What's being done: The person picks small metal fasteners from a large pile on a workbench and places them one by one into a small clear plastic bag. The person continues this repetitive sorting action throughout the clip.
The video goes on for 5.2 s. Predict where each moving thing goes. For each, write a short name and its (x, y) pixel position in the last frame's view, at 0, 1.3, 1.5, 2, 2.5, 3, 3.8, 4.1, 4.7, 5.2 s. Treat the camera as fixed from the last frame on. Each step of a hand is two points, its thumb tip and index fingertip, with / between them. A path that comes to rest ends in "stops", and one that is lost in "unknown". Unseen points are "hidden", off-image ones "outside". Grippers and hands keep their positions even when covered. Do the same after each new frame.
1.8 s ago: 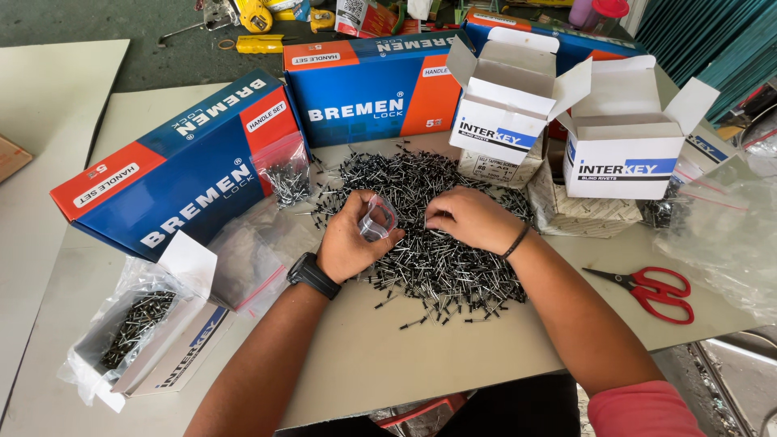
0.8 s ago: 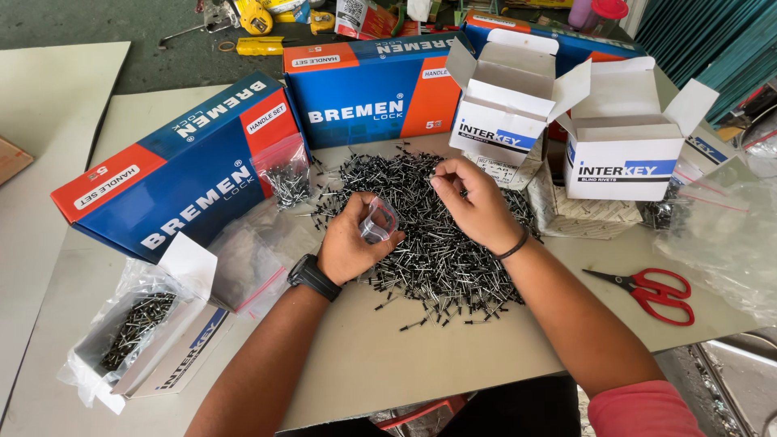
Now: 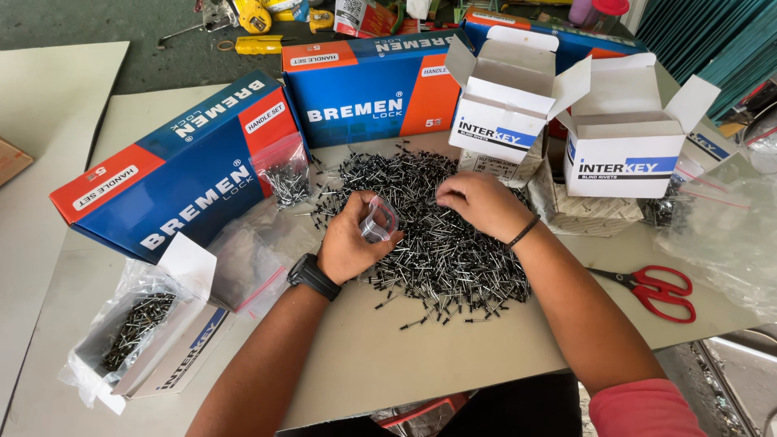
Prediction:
black and silver blind rivet: hidden (435, 194) (429, 190) (389, 220) hidden hidden hidden hidden hidden hidden
right hand: (440, 199)/(438, 200) (443, 192)/(437, 189) (436, 189)/(429, 188) (399, 215)/(391, 194) (433, 210)/(430, 204) (426, 193)/(420, 186) (425, 208)/(426, 210) (429, 190)/(427, 187) (419, 205)/(413, 194) (420, 219)/(420, 213)

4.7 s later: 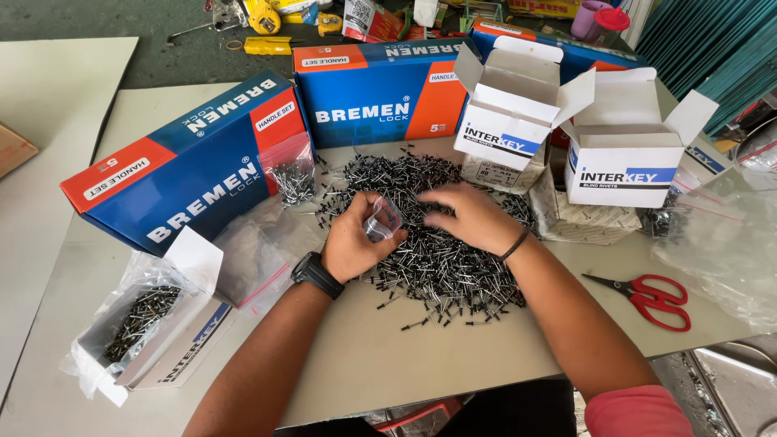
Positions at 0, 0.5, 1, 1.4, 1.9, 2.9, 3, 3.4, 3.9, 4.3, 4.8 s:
black and silver blind rivet: hidden hidden hidden hidden hidden (432, 186) (434, 179) (399, 222) hidden hidden hidden
right hand: (423, 207)/(417, 196) (424, 221)/(423, 215) (431, 198)/(420, 192) (431, 200)/(428, 197) (410, 201)/(398, 185) (432, 194)/(433, 190) (435, 186)/(436, 182) (411, 212)/(400, 195) (431, 212)/(428, 211) (438, 185)/(433, 179) (429, 227)/(427, 224)

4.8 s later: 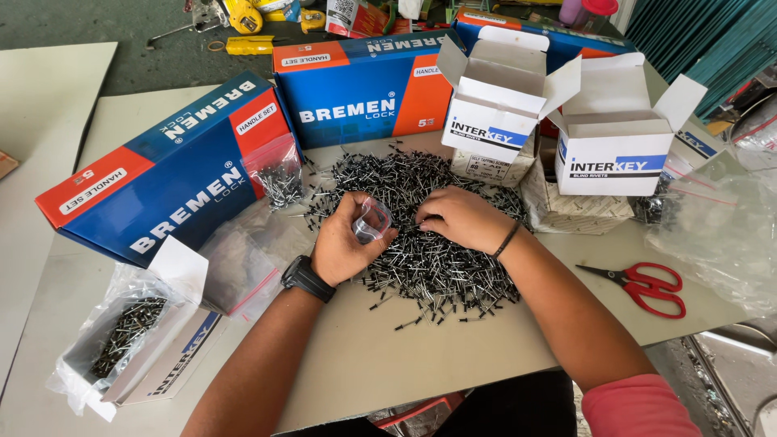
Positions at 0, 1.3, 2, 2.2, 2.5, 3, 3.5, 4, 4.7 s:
black and silver blind rivet: hidden hidden (431, 179) (386, 218) hidden hidden hidden hidden hidden
right hand: (418, 225)/(417, 222) (421, 218)/(420, 217) (438, 169)/(433, 161) (408, 197)/(401, 188) (413, 212)/(407, 198) (419, 199)/(416, 200) (414, 189)/(406, 181) (414, 228)/(415, 227) (424, 197)/(415, 195)

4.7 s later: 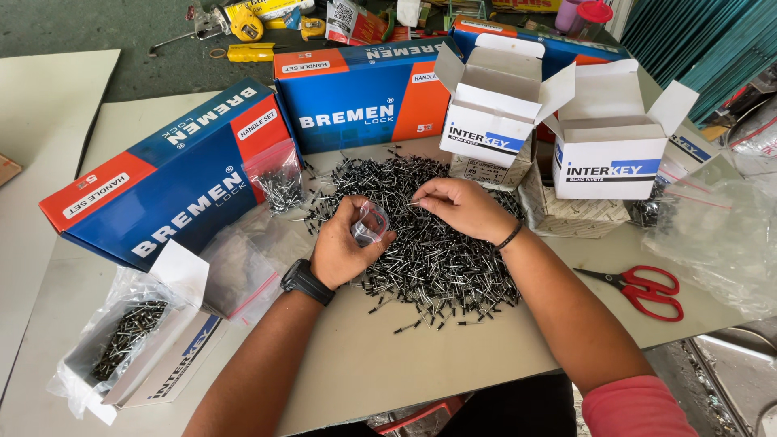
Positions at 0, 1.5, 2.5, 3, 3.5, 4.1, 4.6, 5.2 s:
right hand: (422, 201)/(414, 199) (426, 202)/(424, 201) (413, 228)/(415, 228) (423, 202)/(419, 200) (422, 187)/(420, 181) (434, 218)/(436, 205) (424, 220)/(421, 219) (424, 203)/(421, 203)

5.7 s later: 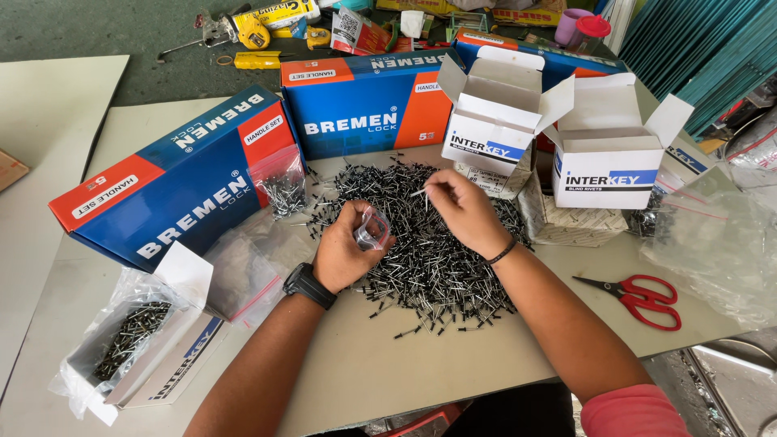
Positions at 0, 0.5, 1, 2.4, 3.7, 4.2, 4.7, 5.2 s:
black and silver blind rivet: (419, 192) (403, 203) hidden hidden hidden hidden hidden hidden
black and silver blind rivet: hidden hidden hidden hidden hidden (423, 209) (435, 175) hidden
right hand: (433, 188)/(426, 186) (413, 200)/(407, 198) (407, 240)/(407, 229) (410, 234)/(407, 227) (409, 241)/(410, 233) (424, 212)/(421, 211) (432, 181)/(426, 179) (414, 218)/(410, 210)

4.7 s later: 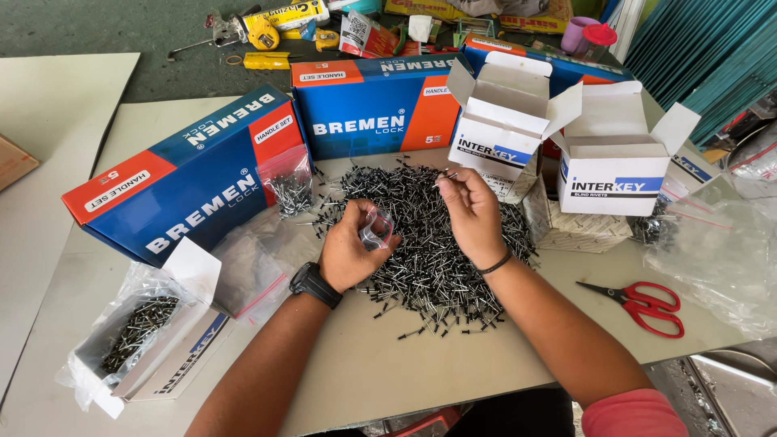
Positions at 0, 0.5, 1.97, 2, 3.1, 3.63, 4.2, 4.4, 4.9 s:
black and silver blind rivet: hidden hidden hidden hidden (431, 211) (382, 215) hidden hidden hidden
right hand: (439, 183)/(433, 181) (420, 219)/(416, 211) (390, 226)/(383, 215) (393, 222)/(385, 211) (433, 211)/(430, 209) (397, 217)/(391, 210) (424, 225)/(421, 210) (423, 235)/(420, 231) (414, 233)/(409, 231)

